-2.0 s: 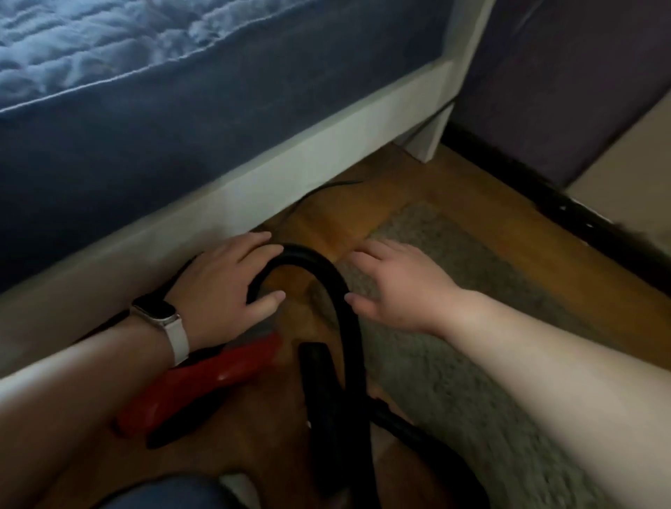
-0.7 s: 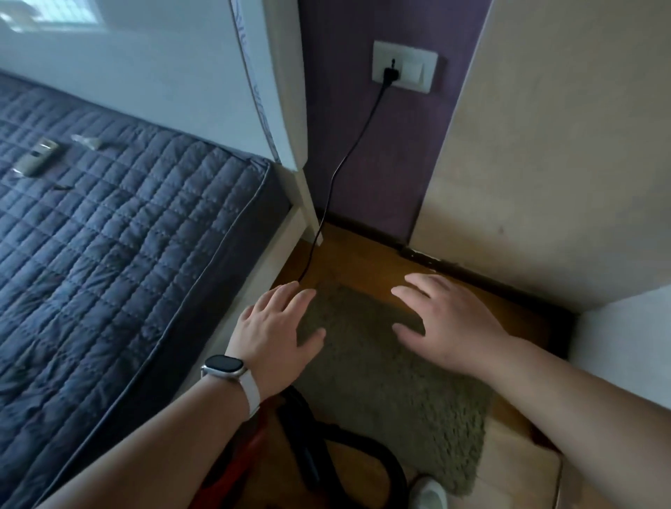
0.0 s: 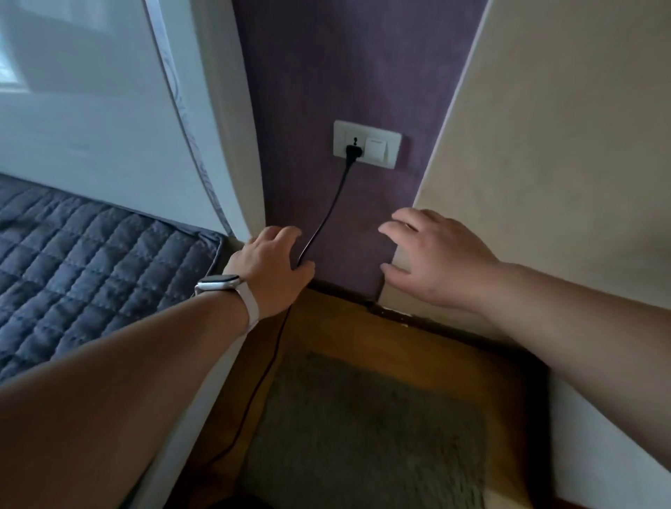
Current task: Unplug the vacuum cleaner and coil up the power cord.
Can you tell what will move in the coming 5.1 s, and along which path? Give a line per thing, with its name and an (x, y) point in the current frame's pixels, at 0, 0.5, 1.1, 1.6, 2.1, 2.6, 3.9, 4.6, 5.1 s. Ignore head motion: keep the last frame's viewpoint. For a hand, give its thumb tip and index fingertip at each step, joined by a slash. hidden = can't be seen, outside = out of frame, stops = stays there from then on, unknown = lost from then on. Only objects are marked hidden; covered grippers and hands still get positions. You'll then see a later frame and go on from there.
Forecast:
black power cord with plug: (320, 226) (341, 189) (349, 216) (290, 264) (234, 424) outside outside outside outside
left hand: (314, 258)/(300, 227) (346, 199)/(333, 192) (342, 219)/(341, 235) (284, 270)/(290, 283) (231, 430)/(227, 441) outside outside outside outside
right hand: (380, 262)/(381, 224) (376, 178)/(352, 139) (390, 164)/(359, 137) (340, 232)/(325, 196) (235, 426)/(236, 422) outside outside outside outside

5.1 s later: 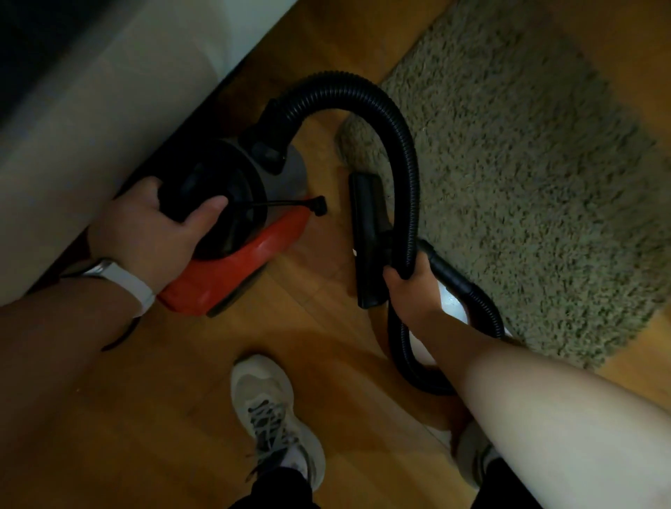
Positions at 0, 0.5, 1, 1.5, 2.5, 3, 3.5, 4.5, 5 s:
red and black vacuum cleaner: (222, 222) (236, 240) outside hidden hidden hidden hidden hidden hidden
black power cord with plug: (281, 203) (291, 194) hidden hidden hidden hidden hidden hidden hidden
black ribbed vacuum hose with nozzle: (405, 247) (454, 252) hidden hidden hidden hidden hidden hidden hidden
left hand: (223, 195)/(183, 198) (233, 204)/(186, 214) unknown
right hand: (389, 270)/(399, 264) (432, 282)/(445, 278) unknown

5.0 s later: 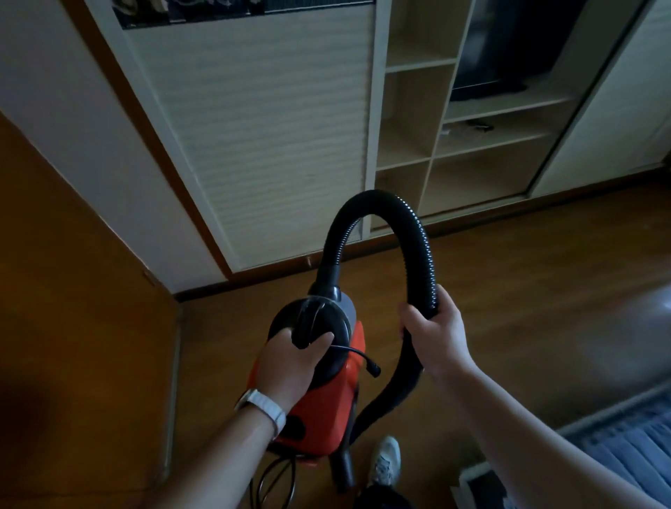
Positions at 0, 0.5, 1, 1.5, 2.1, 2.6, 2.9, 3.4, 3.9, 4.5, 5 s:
red and black vacuum cleaner: (315, 373) (375, 235) (428, 171) (516, 161) (610, 140) outside outside outside outside outside outside
black power cord with plug: (354, 351) (404, 224) (455, 170) (540, 165) (637, 146) outside outside outside outside outside outside
black ribbed vacuum hose with nozzle: (420, 283) (461, 182) (519, 142) (604, 148) outside outside outside outside outside outside outside
left hand: (330, 330)/(310, 357) (386, 209)/(374, 219) (448, 158)/(441, 161) (534, 149)/(524, 153) (631, 131)/(619, 135) outside outside outside outside outside outside
right hand: (405, 311)/(412, 310) (446, 202)/(452, 199) (498, 152)/(506, 147) (581, 149)/(587, 154) outside outside outside outside outside outside outside

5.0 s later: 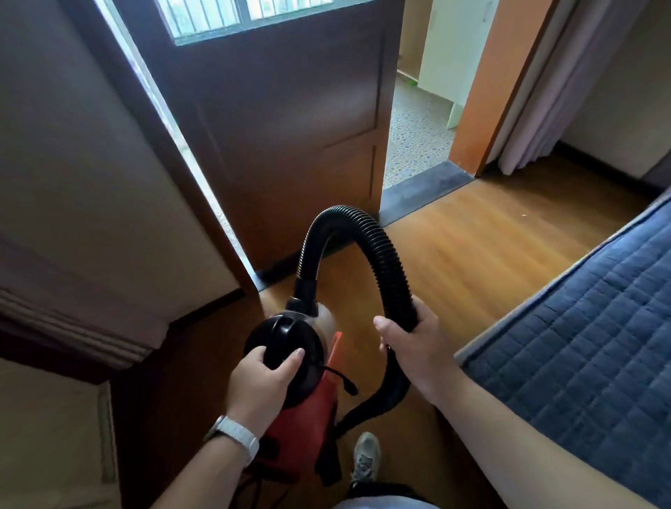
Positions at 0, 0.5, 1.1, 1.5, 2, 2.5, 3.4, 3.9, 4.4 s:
red and black vacuum cleaner: (294, 390) (309, 233) (357, 136) (406, 114) (461, 87) (513, 66) (618, 51) (631, 56) (644, 53)
black power cord with plug: (334, 372) (343, 231) (380, 136) (428, 121) (483, 91) (535, 66) (640, 55) (649, 66) (661, 62)
black ribbed vacuum hose with nozzle: (397, 299) (381, 108) (415, 20) (481, 9) outside outside outside outside outside
left hand: (299, 348)/(289, 367) (322, 206)/(312, 217) (374, 123)/(363, 132) (419, 102)/(410, 108) (477, 77)/(465, 84) (531, 59)/(521, 65) (630, 44)/(620, 47) (645, 52)/(633, 56) (660, 49)/(649, 52)
right hand: (379, 322)/(390, 325) (383, 184)/(392, 190) (430, 104)/(435, 104) (468, 87)/(471, 92) (526, 66)/(528, 72) (588, 47)/(591, 46) outside outside outside

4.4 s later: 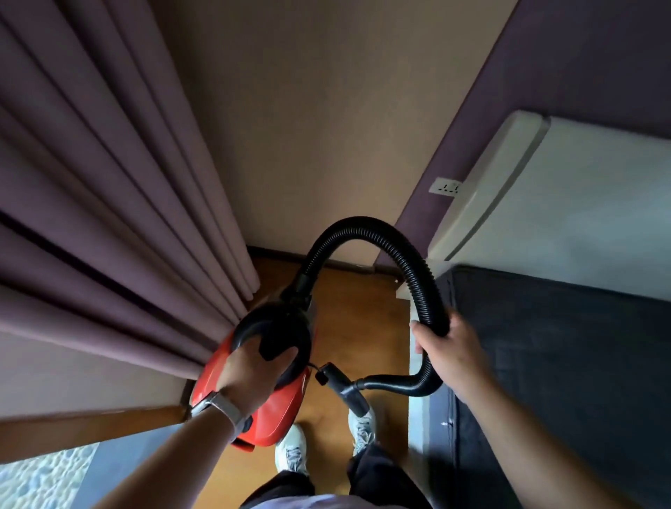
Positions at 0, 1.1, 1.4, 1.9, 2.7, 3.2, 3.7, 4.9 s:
red and black vacuum cleaner: (264, 367) (311, 341) (295, 346) (273, 356) (271, 360) (269, 368) (277, 372) (277, 375)
black power cord with plug: (313, 367) (332, 336) (313, 338) (295, 380) (264, 411) (260, 431) (245, 449) (269, 455)
black ribbed vacuum hose with nozzle: (428, 302) (354, 273) (329, 295) (312, 305) (300, 324) stops
left hand: (292, 344)/(273, 328) (317, 326)/(303, 328) (301, 332)/(291, 332) (279, 339)/(271, 342) (274, 347)/(267, 344) (251, 390)/(243, 393) (209, 414)/(209, 415) (260, 397)/(259, 394)
right hand: (411, 324)/(416, 326) (350, 285)/(354, 275) (328, 295)/(335, 284) (314, 298)/(323, 280) (275, 337)/(267, 329) (270, 366)/(260, 358) (281, 373)/(281, 363) (277, 372)/(285, 357)

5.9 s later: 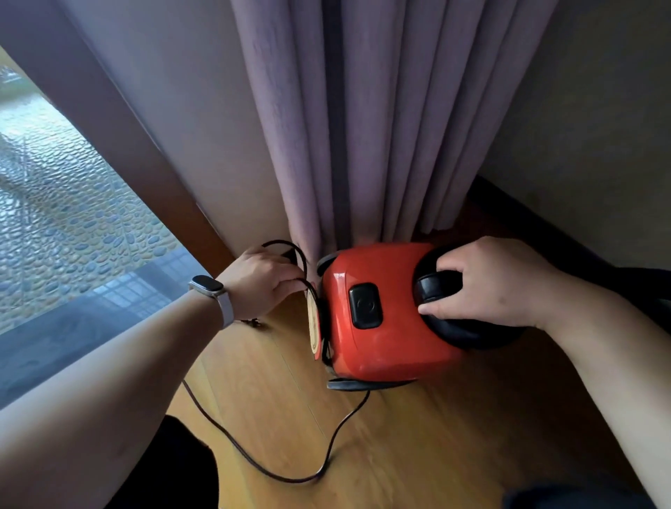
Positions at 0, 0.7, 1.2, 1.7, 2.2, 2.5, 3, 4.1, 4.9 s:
red and black vacuum cleaner: (404, 310) (398, 320) (409, 273) (398, 306) (369, 325) (372, 347) (374, 344) (416, 291) (388, 341)
black power cord with plug: (252, 462) (251, 457) (274, 468) (247, 455) (214, 456) (186, 429) (204, 423) (268, 433) (230, 390)
left hand: (310, 277)/(300, 283) (297, 303)/(283, 313) (313, 319)/(304, 320) (330, 339)/(324, 334) (296, 333)/(291, 300) (297, 310)/(285, 295) (305, 255)/(295, 284) (309, 294)/(310, 308) (314, 299)/(295, 290)
right hand: (417, 306)/(456, 294) (418, 320)/(463, 303) (423, 259)/(466, 259) (402, 284)/(452, 275) (373, 316)/(424, 302) (382, 339)/(433, 318) (393, 334)/(438, 318) (427, 258)/(487, 265) (396, 329)/(452, 309)

